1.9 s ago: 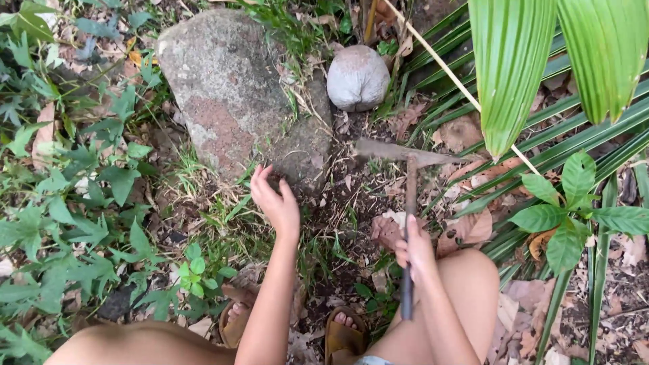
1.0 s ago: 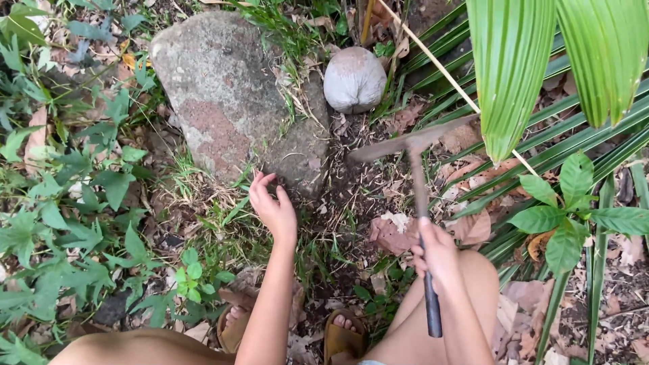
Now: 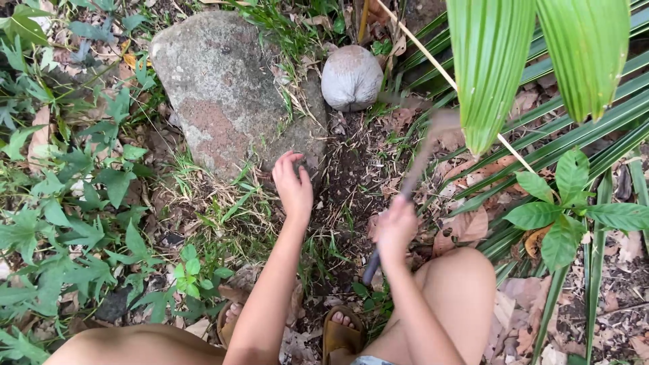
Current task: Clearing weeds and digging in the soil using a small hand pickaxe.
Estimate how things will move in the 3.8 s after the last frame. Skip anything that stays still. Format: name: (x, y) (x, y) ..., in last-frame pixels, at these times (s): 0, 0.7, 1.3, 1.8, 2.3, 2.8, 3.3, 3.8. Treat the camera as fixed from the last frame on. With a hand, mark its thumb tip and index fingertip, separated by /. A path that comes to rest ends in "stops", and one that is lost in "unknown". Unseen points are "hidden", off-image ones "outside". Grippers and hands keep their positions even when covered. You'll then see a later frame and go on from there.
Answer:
small hand pickaxe: (419, 167) (448, 170) (434, 169) (431, 174) (433, 176) (450, 185) (450, 264) (442, 273)
left hand: (301, 169)/(299, 158) (336, 147)/(335, 135) (335, 155)/(332, 140) (341, 142)/(336, 142) (342, 142)/(341, 149) (351, 148)/(341, 151) (351, 150)/(342, 151) (380, 131)/(363, 119)
right hand: (400, 197)/(390, 214) (441, 187)/(440, 202) (427, 181)/(431, 196) (425, 182)/(430, 197) (429, 179)/(434, 194) (447, 183)/(450, 192) (451, 195)/(451, 190) (433, 189)/(434, 188)

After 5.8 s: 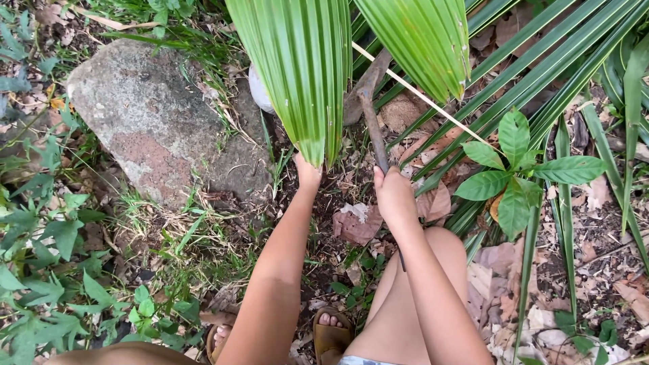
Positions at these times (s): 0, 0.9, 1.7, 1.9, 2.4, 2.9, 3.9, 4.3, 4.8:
small hand pickaxe: (375, 137) (387, 184) (379, 154) (346, 156) (380, 137) (379, 178) (344, 184) (367, 190) (337, 179)
left hand: (300, 148)/(309, 142) (247, 195)/(235, 178) (244, 204)/(238, 194) (243, 207)/(238, 197) (244, 208)/(240, 199) (248, 205)/(244, 195) (311, 210)/(300, 216) (299, 204)/(304, 208) (145, 216)/(146, 219)
right hand: (376, 167)/(386, 182) (392, 230)/(393, 245) (368, 199)/(366, 215) (338, 194)/(335, 208) (370, 184)/(366, 201) (386, 218)/(386, 235) (351, 220)/(353, 234) (372, 224)/(375, 239) (350, 227)/(349, 242)

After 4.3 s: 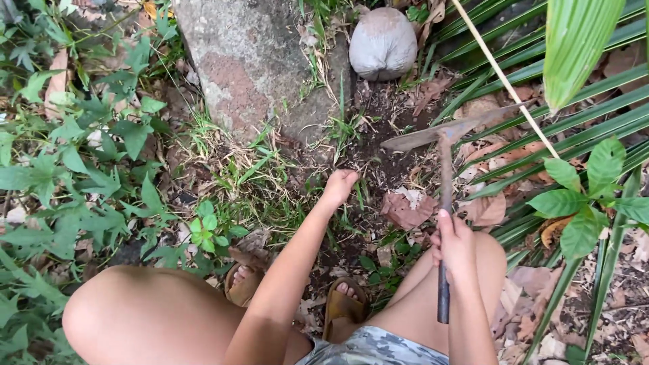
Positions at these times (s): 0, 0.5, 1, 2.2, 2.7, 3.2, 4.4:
small hand pickaxe: (446, 177) (433, 156) (373, 152) (614, 335) (541, 278) (393, 185) (416, 247)
clump of dry and green grass: (238, 164) (238, 164) (245, 169) (619, 119) (465, 160) stops
left hand: (356, 175)/(358, 180) (229, 140)/(227, 143) (271, 180)/(233, 151) (593, 147)/(615, 110) (400, 184)/(404, 174) (299, 234)/(270, 196) (327, 216)/(327, 200)
right hand: (443, 211)/(439, 226) (432, 206)/(425, 220) (383, 202)/(382, 218) outside (510, 324)/(495, 329) (395, 226)/(395, 236) (411, 293)/(406, 300)

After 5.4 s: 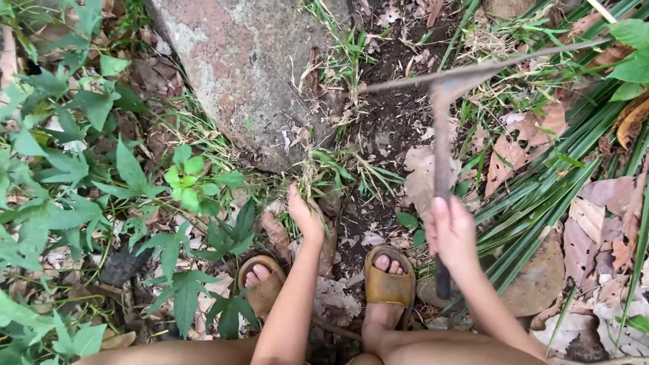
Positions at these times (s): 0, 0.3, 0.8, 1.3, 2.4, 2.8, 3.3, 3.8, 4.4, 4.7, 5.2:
small hand pickaxe: (442, 140) (417, 181) (423, 153) (446, 145) (414, 197) (557, 202) outside (602, 181) outside outside (447, 102)
bunch of green grass weeds: (340, 172) (339, 173) (342, 173) (315, 192) (306, 171) (344, 106) outside (543, 65) (602, 135) (642, 123) hidden
left hand: (299, 194)/(296, 183) (306, 186)/(303, 167) (306, 167)/(306, 159) (313, 195)/(319, 198) (303, 182)/(310, 188) (345, 123)/(352, 124) outside (444, 61)/(448, 55) (422, 111)/(427, 101) (460, 113)/(464, 107) (281, 129)/(283, 122)
right hand: (431, 204)/(429, 218) (435, 229)/(436, 246) (430, 209)/(428, 224) (450, 211)/(449, 230) (440, 245)/(443, 262) (559, 276)/(555, 288) (635, 322)/(612, 332) (581, 245)/(565, 258) outside outside (471, 157)/(464, 170)

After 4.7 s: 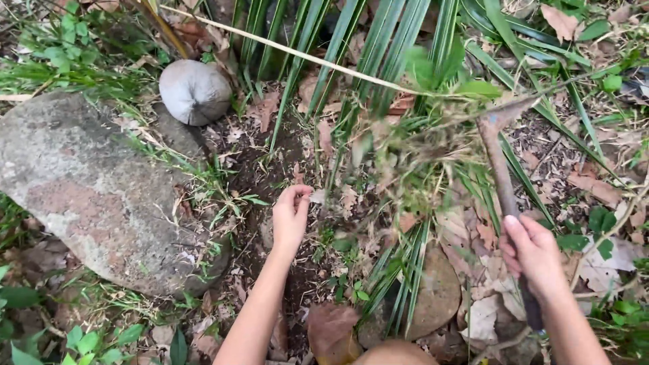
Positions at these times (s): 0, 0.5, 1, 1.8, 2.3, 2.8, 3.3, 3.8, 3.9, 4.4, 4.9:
small hand pickaxe: (500, 170) (289, 195) (252, 234) (326, 206) (402, 220) (399, 229) (417, 221) (537, 215) (503, 204) (205, 203) (133, 201)
small tuft of grass: (127, 302) (127, 302) (120, 297) (154, 194) hidden hidden hidden hidden hidden hidden hidden
leafy grass tuft: (211, 182) (211, 182) (211, 182) (211, 182) (211, 182) (206, 183) (338, 136) hidden hidden hidden hidden
left hand: (306, 196)/(307, 190) (160, 276)/(160, 269) (159, 283)/(142, 299) (204, 190)/(185, 180) (268, 176)/(255, 160) (230, 212)/(227, 199) (403, 148)/(406, 125) (313, 192)/(319, 181) (276, 211)/(278, 204) (23, 319)/(18, 304) outside
right hand: (506, 221)/(504, 236) (324, 229)/(326, 240) (289, 260)/(296, 268) (355, 250)/(357, 262) (419, 266)/(417, 279) (417, 278)/(416, 289) (428, 279)/(424, 292) (503, 279)/(492, 291) (488, 274)/(477, 292) (255, 239)/(270, 247) (193, 222)/(212, 227)

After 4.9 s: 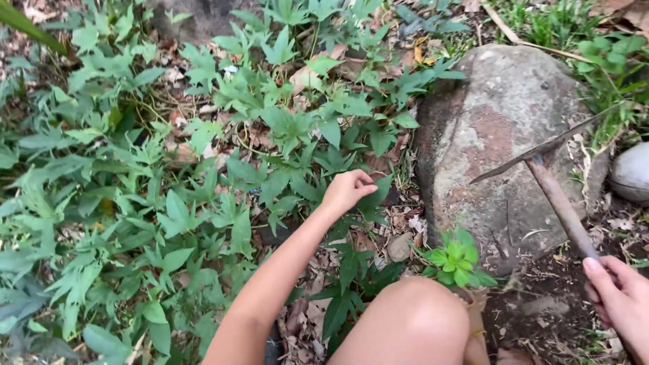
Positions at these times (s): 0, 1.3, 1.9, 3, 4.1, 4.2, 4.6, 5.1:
small hand pickaxe: (555, 196) (426, 179) (431, 205) (497, 194) (537, 216) (550, 200) (513, 204) (444, 192)
green vine with pointed leaves: (350, 269) (347, 282) (291, 222) (339, 210) hidden hidden hidden hidden
left hand: (371, 192)/(366, 183) (313, 266)/(315, 257) (322, 247)/(322, 239) (372, 196)/(374, 189) outside outside (444, 173)/(451, 149) (346, 195)/(339, 179)
right hand: (588, 265)/(587, 281) (461, 208)/(464, 216) (476, 244)/(472, 247) (518, 245)/(512, 251) (531, 268)/(525, 273) (539, 269)/(532, 274) (516, 250)/(508, 259) (471, 230)/(470, 238)

